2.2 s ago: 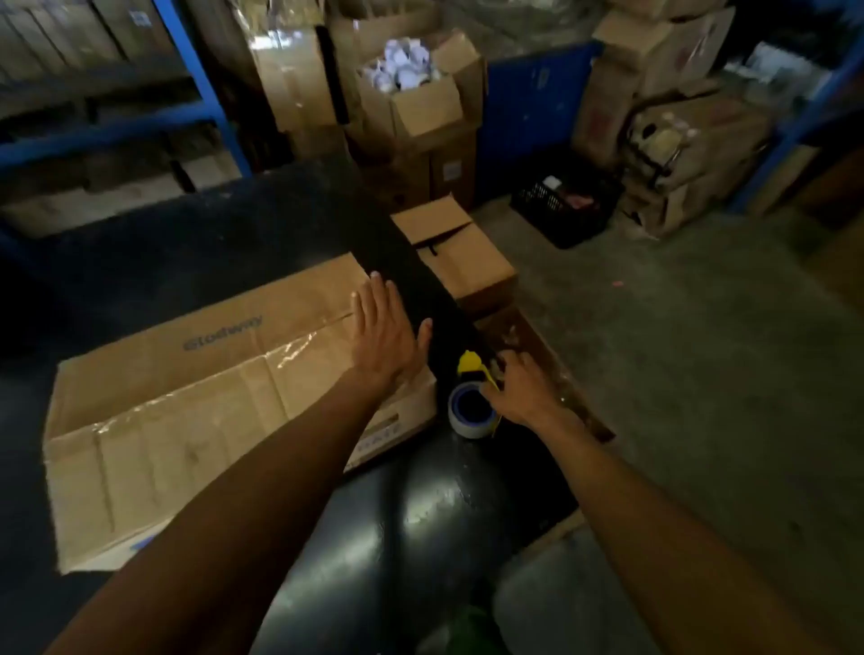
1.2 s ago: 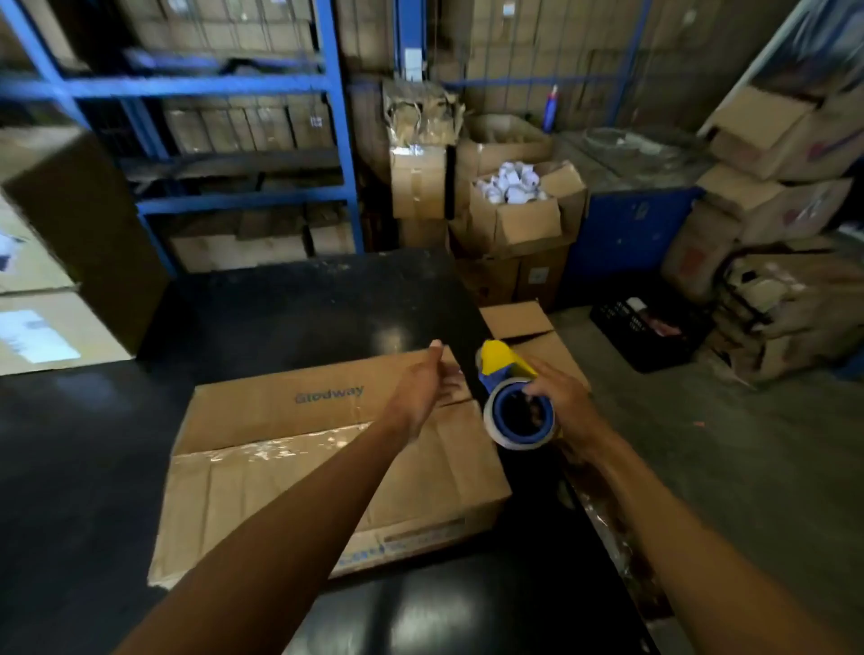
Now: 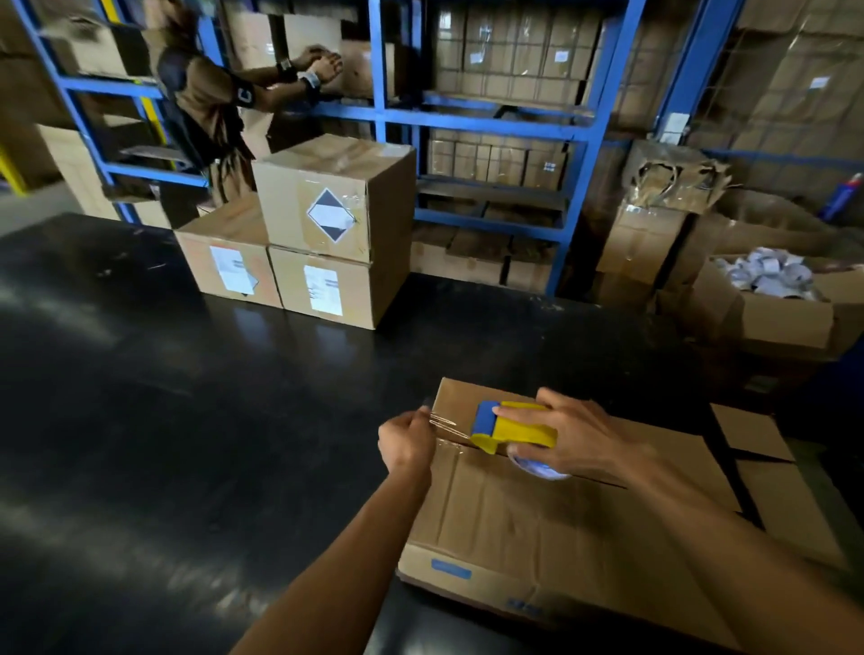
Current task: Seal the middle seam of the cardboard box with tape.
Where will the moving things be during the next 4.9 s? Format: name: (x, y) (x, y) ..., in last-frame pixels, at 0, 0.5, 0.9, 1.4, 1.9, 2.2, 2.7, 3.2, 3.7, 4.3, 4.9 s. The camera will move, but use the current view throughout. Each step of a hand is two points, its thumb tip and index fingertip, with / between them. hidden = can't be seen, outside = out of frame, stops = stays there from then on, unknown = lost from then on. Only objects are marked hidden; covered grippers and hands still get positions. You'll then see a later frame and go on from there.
brown Glodway cardboard box: (574, 506) (574, 506) (574, 506) (574, 506) (574, 506) (572, 500) (561, 496) (538, 496) (540, 498) (472, 483) (472, 483)
yellow and blue tape dispenser: (518, 435) (496, 449) (497, 448) (495, 449) (500, 450) (567, 468) (565, 468) (538, 467) (637, 494) (562, 486) (655, 511)
left hand: (424, 411)/(436, 422) (415, 436)/(424, 447) (422, 442)/(368, 429) (440, 467)/(421, 426) (459, 479)/(439, 433) (464, 480)/(442, 433) (536, 500)/(523, 448) (501, 503)/(498, 447) (559, 525)/(536, 458) (505, 522)/(509, 465) (546, 535)/(543, 468)
right hand: (510, 447)/(498, 398) (492, 460)/(479, 414) (493, 459)/(482, 414) (489, 458)/(476, 418) (495, 461)/(485, 427) (565, 484)/(545, 445) (559, 483)/(546, 444) (535, 480)/(521, 447) (626, 504)/(609, 469) (553, 495)/(539, 460) (647, 523)/(624, 486)

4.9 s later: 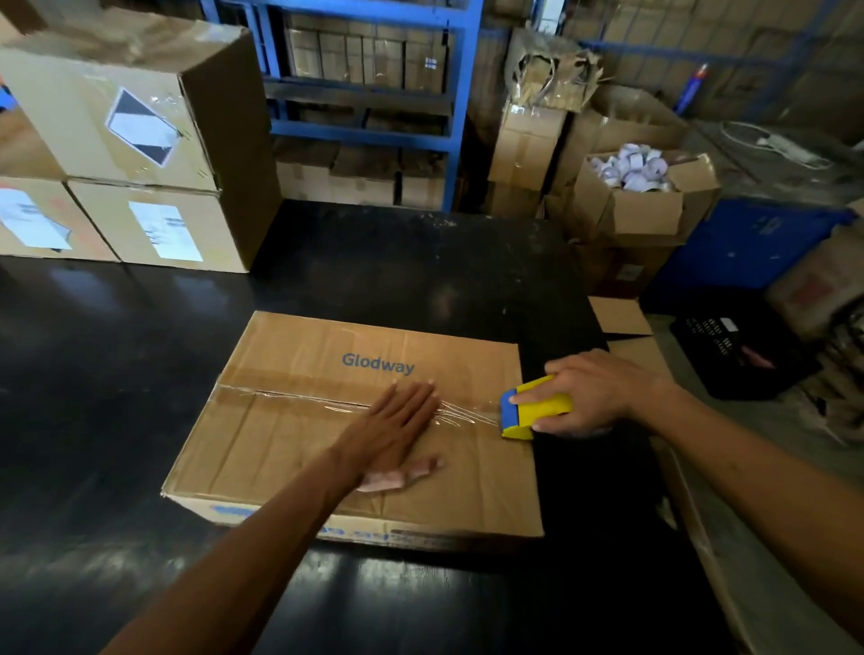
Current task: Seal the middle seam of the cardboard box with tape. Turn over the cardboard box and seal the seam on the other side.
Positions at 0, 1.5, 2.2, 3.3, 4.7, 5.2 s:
brown Glodway cardboard box: (367, 421) (363, 421) (456, 386) (471, 404) stops
yellow and blue tape dispenser: (539, 409) (610, 420) (561, 440) (528, 517) (523, 489) (520, 486)
left hand: (444, 454)/(437, 391) (535, 425)/(482, 374) (493, 491)/(508, 433) (461, 443)/(482, 449) (366, 455)/(357, 442) (369, 469)/(298, 423)
right hand: (532, 422)/(512, 392) (598, 421)/(598, 383) (564, 414)/(569, 391) (528, 551)/(526, 472) (536, 533)/(507, 476) (529, 527)/(503, 473)

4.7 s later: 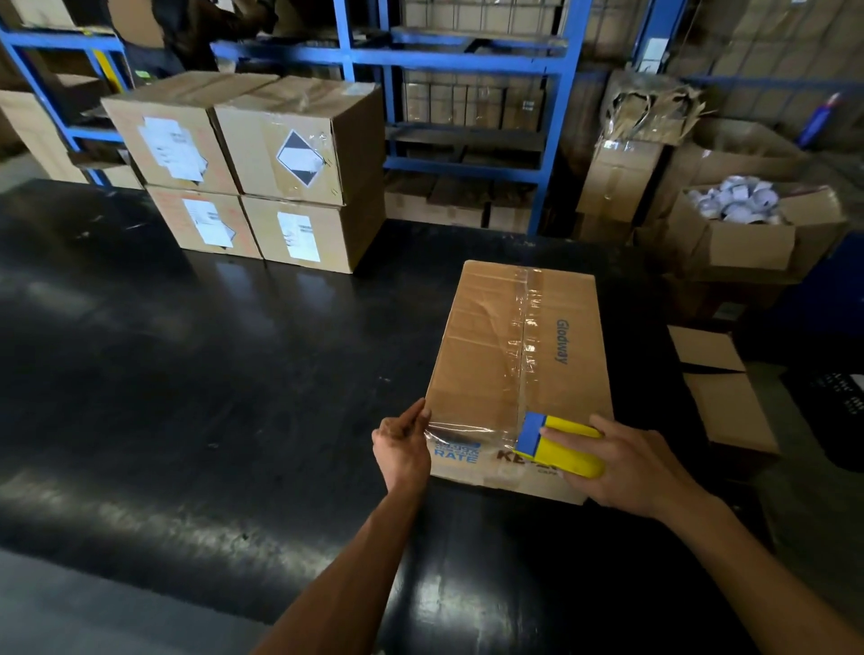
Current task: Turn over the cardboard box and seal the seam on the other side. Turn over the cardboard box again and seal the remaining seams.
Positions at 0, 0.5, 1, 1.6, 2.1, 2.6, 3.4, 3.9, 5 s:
brown Glodway cardboard box: (520, 371) (520, 371) (520, 369) (524, 373) (520, 369) (523, 370) (525, 369) (523, 371) (576, 410)
yellow and blue tape dispenser: (559, 447) (557, 446) (552, 445) (619, 457) (618, 456) (646, 464) (665, 468) (666, 452) (630, 390)
left hand: (430, 408)/(424, 396) (431, 420)/(380, 375) (433, 456)/(461, 412) (450, 446)/(465, 412) (532, 457)/(545, 422) (532, 451)/(547, 423) (593, 461)/(602, 429) (631, 462)/(613, 428) (511, 473)/(507, 389)
right hand: (565, 482)/(546, 436) (560, 478)/(544, 436) (555, 478)/(536, 435) (625, 488)/(600, 438) (625, 485)/(600, 438) (660, 498)/(630, 439) (688, 522)/(654, 461) (679, 504)/(658, 454) (617, 385)/(636, 350)

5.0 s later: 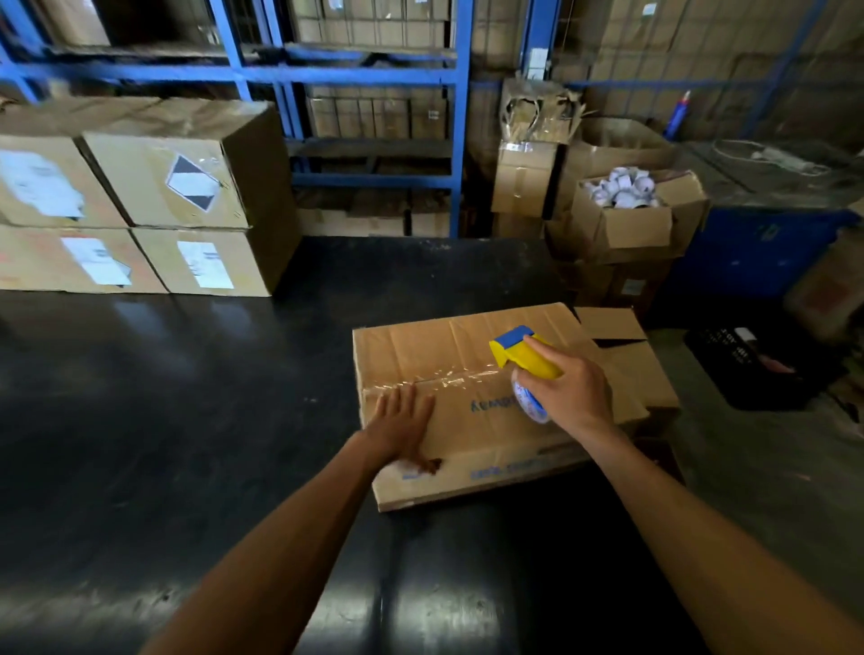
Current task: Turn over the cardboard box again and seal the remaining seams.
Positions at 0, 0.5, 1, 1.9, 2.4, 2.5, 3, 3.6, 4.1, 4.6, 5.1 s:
brown Glodway cardboard box: (489, 398) (442, 392) (416, 374) stops
yellow and blue tape dispenser: (527, 371) (550, 383) (542, 387) (528, 383) (516, 398) (515, 399) (482, 400) (434, 428) (449, 421) (426, 441) (425, 440)
left hand: (437, 469)/(426, 389) (392, 433)/(419, 379) (438, 440)/(469, 396) (380, 474)/(416, 406) (409, 453)/(442, 414) (406, 451)/(441, 414) (397, 359)/(434, 392) (393, 405)/(404, 412) (326, 415)/(334, 424) (326, 434)/(326, 424) (328, 447)/(328, 419)
right hand: (513, 369)/(529, 333) (538, 377)/(554, 346) (530, 380)/(547, 351) (516, 377)/(528, 346) (504, 393)/(516, 356) (502, 393)/(514, 358) (482, 425)/(482, 372) (437, 455)/(419, 403) (452, 451)/(433, 404) (434, 483)/(419, 448) (431, 472)/(411, 434)

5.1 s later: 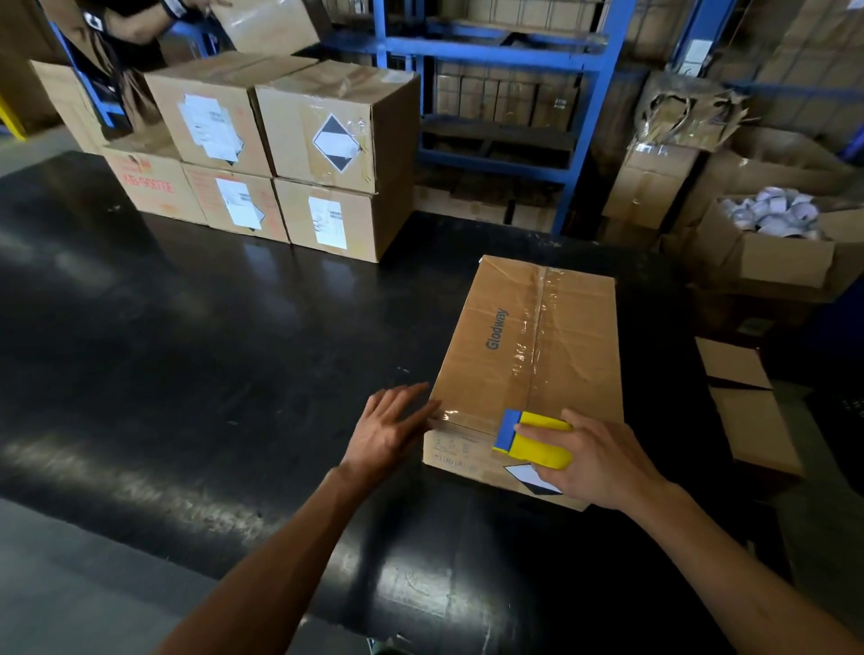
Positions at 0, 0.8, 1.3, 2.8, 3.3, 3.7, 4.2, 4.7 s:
brown Glodway cardboard box: (535, 371) (534, 372) (536, 371) (533, 365) (521, 358) stops
yellow and blue tape dispenser: (533, 440) (581, 451) (577, 451) (653, 471) (650, 474) (617, 475) (634, 452) (670, 485)
left hand: (429, 421)/(433, 394) (439, 428)/(459, 394) (503, 445)/(521, 409) (566, 457)/(573, 429) (537, 448)/(559, 421) (539, 449)/(560, 422) (591, 469)/(602, 435) (600, 448)/(573, 400)
right hand: (535, 475)/(518, 431) (588, 489)/(568, 445) (585, 492)/(563, 448) (665, 496)/(635, 444) (670, 517)/(641, 457) (636, 523)/(620, 478) (631, 469)/(623, 426) (672, 475)/(678, 455)

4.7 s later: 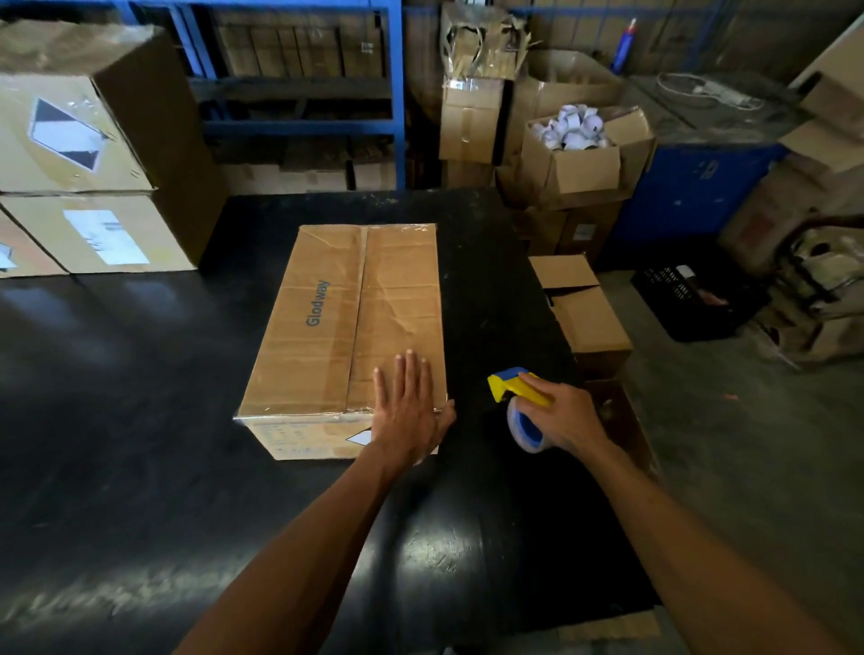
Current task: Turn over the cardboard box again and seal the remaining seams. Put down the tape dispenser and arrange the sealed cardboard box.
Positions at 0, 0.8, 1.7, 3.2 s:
brown Glodway cardboard box: (354, 335) (354, 335) (360, 351) (332, 378)
yellow and blue tape dispenser: (522, 405) (533, 438) (541, 432) (541, 432)
left hand: (450, 400)/(421, 361) (456, 384)/(404, 351) (320, 470)/(314, 384) (264, 444)/(259, 379)
right hand: (517, 399)/(521, 377) (543, 417)/(551, 418) (387, 384)/(388, 358) (353, 426)/(385, 386)

